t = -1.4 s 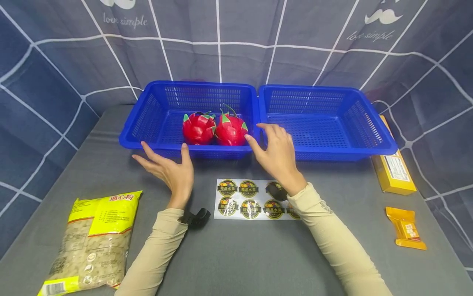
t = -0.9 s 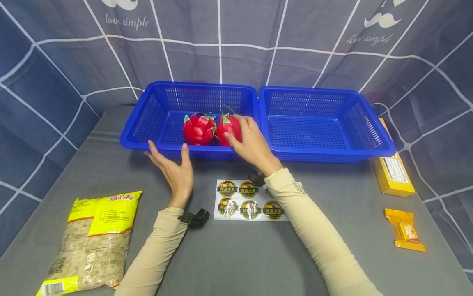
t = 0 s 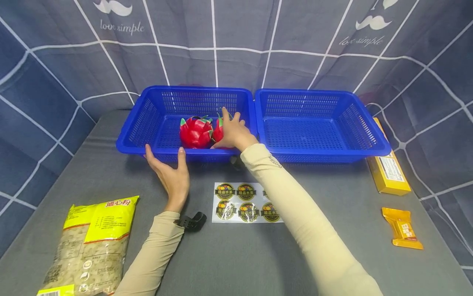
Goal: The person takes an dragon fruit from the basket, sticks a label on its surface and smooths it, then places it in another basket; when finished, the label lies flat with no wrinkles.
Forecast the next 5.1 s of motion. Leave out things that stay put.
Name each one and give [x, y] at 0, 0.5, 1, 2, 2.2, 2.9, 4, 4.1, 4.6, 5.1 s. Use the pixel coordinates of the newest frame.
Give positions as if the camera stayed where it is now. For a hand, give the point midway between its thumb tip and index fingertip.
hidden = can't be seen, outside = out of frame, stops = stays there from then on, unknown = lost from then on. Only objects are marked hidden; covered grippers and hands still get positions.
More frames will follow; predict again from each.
red dragon fruit with green leaves: [222, 132] [223, 133] [223, 131] [224, 128] [224, 126] [226, 125] [248, 153] [250, 166] [253, 222] [249, 251]
right hand: [215, 126] [215, 129] [212, 133] [213, 129] [214, 128] [218, 122] [253, 150] [257, 166] [260, 227] [255, 256]

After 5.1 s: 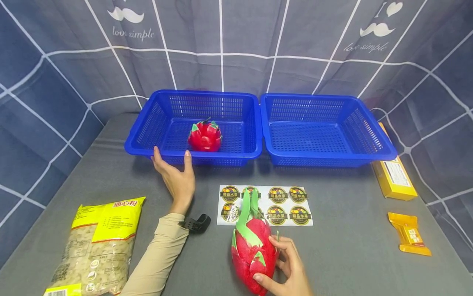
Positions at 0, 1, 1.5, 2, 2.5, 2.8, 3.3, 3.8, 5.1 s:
red dragon fruit with green leaves: [254, 253] [250, 256] [250, 256] [250, 256] [250, 256] [250, 256] [250, 256] [250, 255] [251, 206]
right hand: [261, 258] [258, 262] [284, 208] [282, 191] [279, 189] [280, 192] [280, 193] [272, 195] [273, 198]

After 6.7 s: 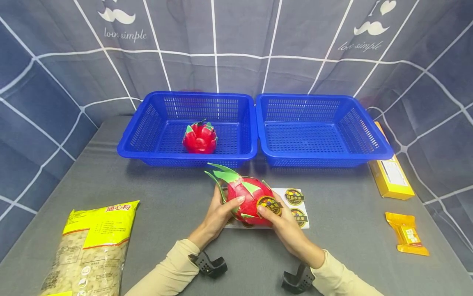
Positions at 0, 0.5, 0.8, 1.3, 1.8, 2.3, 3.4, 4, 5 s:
red dragon fruit with green leaves: [250, 201] [250, 201] [251, 201] [251, 201] [250, 202] [254, 210] [256, 230] [265, 220] [303, 178]
round black and gold sticker label: [269, 207] [269, 207] [269, 207] [266, 206] [265, 207] [267, 219] [266, 246] [277, 239] [309, 196]
left hand: [236, 188] [237, 190] [237, 190] [236, 190] [235, 190] [239, 193] [246, 201] [249, 201] [272, 148]
right hand: [260, 200] [257, 203] [260, 201] [262, 195] [264, 194] [261, 199] [260, 216] [272, 207] [317, 168]

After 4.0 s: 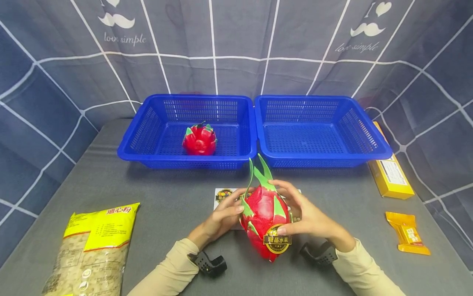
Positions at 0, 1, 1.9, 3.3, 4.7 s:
red dragon fruit with green leaves: [265, 221] [303, 178] [302, 119] [282, 141] [281, 141]
round black and gold sticker label: [277, 239] [308, 196] [301, 127] [282, 142] [282, 143]
left hand: [249, 202] [271, 148] [271, 146] [271, 147] [160, 156]
right hand: [272, 208] [316, 168] [309, 105] [283, 129] [265, 134]

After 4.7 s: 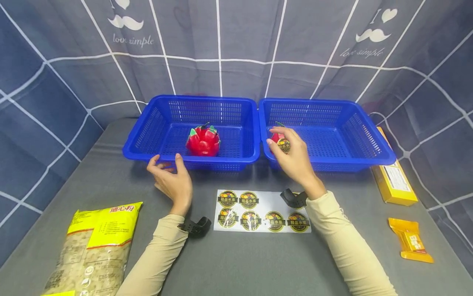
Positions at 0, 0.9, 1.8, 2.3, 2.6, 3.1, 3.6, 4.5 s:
right hand: [268, 136] [197, 151] [178, 120] [185, 124] [189, 133] [194, 134] [191, 135] [197, 133]

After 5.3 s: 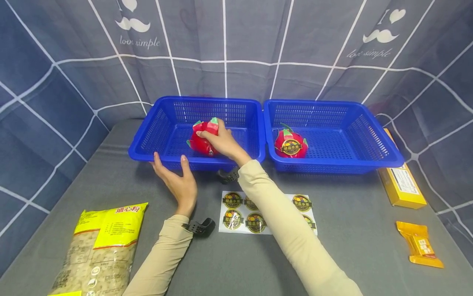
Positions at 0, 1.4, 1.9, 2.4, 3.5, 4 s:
red dragon fruit with green leaves: [207, 138] [252, 170] [266, 211] [267, 238] [265, 248] [267, 248]
right hand: [205, 124] [258, 161] [276, 209] [274, 230] [267, 241] [273, 238]

